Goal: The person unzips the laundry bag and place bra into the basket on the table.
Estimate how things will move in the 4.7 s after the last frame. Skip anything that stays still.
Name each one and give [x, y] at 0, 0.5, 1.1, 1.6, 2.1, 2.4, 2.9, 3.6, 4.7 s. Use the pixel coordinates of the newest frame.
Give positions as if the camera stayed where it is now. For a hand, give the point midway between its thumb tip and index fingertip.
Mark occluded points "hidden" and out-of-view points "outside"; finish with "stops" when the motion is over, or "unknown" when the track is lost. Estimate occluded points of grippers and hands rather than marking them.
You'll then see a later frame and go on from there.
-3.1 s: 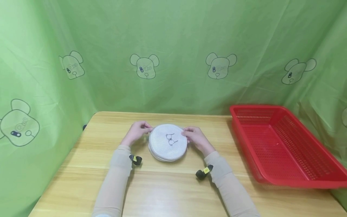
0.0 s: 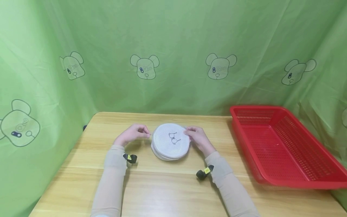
left hand: [158, 135] [159, 133] [161, 128] [162, 127] [162, 128] [163, 128] [163, 129] [163, 131] [162, 134]

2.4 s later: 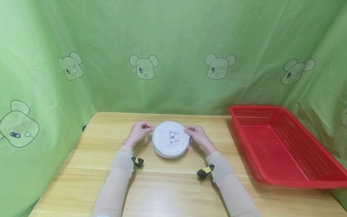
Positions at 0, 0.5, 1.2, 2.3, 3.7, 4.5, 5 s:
left hand: [162, 128] [162, 129] [163, 131] [162, 134] [162, 138] [162, 134] [164, 128]

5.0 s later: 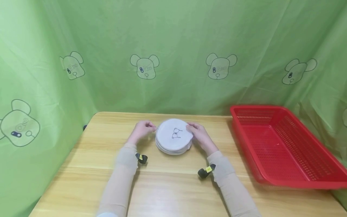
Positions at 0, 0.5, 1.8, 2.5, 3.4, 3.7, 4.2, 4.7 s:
left hand: [165, 128] [168, 127] [166, 128] [166, 132] [165, 135] stops

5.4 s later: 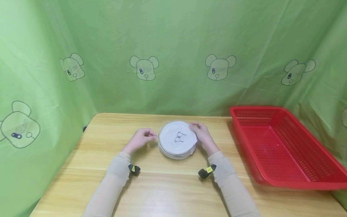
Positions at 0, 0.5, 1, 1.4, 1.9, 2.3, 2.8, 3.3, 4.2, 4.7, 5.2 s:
left hand: [165, 137] [166, 134] [168, 130] [170, 129] [171, 129] [171, 129] [170, 130] [169, 130] [168, 133] stops

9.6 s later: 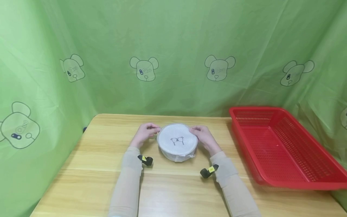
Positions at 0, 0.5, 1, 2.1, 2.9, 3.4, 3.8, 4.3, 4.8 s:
right hand: [198, 129] [199, 128] [199, 129] [200, 128] [198, 124] [198, 125] stops

